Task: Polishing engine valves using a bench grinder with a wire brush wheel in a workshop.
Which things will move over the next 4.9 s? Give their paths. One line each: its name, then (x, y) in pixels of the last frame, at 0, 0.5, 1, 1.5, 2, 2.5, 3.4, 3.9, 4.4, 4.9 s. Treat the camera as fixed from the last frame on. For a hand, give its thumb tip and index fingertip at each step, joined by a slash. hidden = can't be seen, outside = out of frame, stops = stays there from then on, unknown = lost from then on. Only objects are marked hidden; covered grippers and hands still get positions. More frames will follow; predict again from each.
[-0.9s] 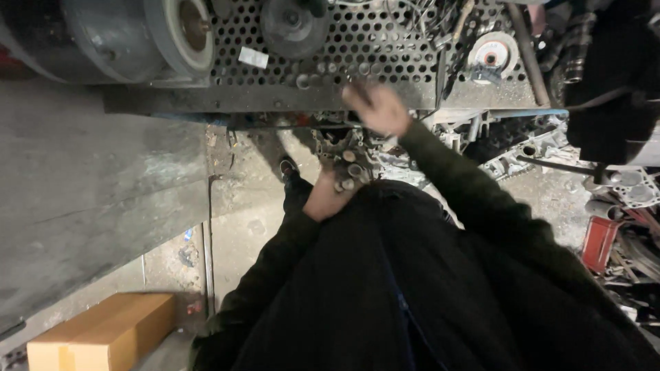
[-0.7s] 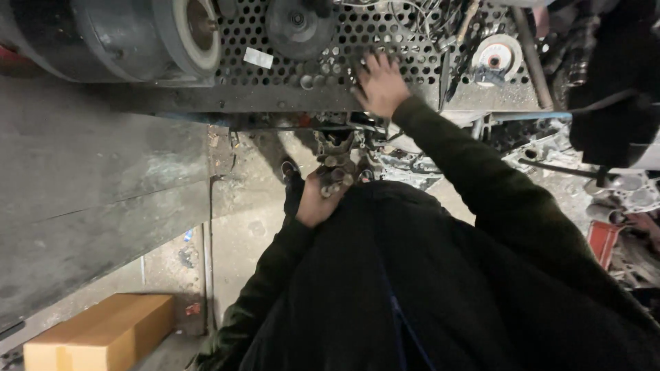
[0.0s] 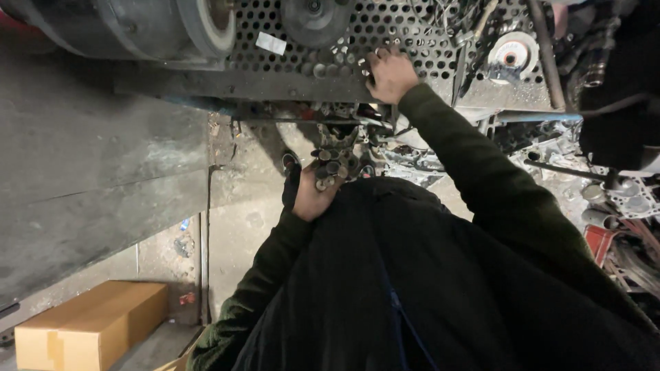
bunch of engine valves: (327, 170) (330, 175) (326, 179) (328, 176) (327, 176) (326, 172) (328, 174) (327, 174) (343, 176) (351, 186)
small bunch of shiny engine valves: (365, 66) (365, 66) (365, 66) (365, 66) (365, 66) (365, 66) (361, 67) (365, 72) (367, 179) (368, 179)
left hand: (344, 176)/(343, 170) (343, 183)/(344, 174) (341, 185)/(340, 176) (341, 185)/(342, 174) (341, 182)/(342, 173) (339, 180)/(340, 169) (341, 180)/(344, 169) (340, 181)/(341, 172) (353, 182)/(355, 170) (376, 195)/(372, 185)
right hand: (367, 83)/(372, 61) (372, 78)/(371, 57) (371, 80)/(371, 55) (369, 82)/(371, 56) (370, 80)/(376, 57) (381, 91)/(371, 63) (372, 99)/(363, 77) (374, 108)/(371, 101) (364, 197)/(368, 187) (361, 165)/(361, 160)

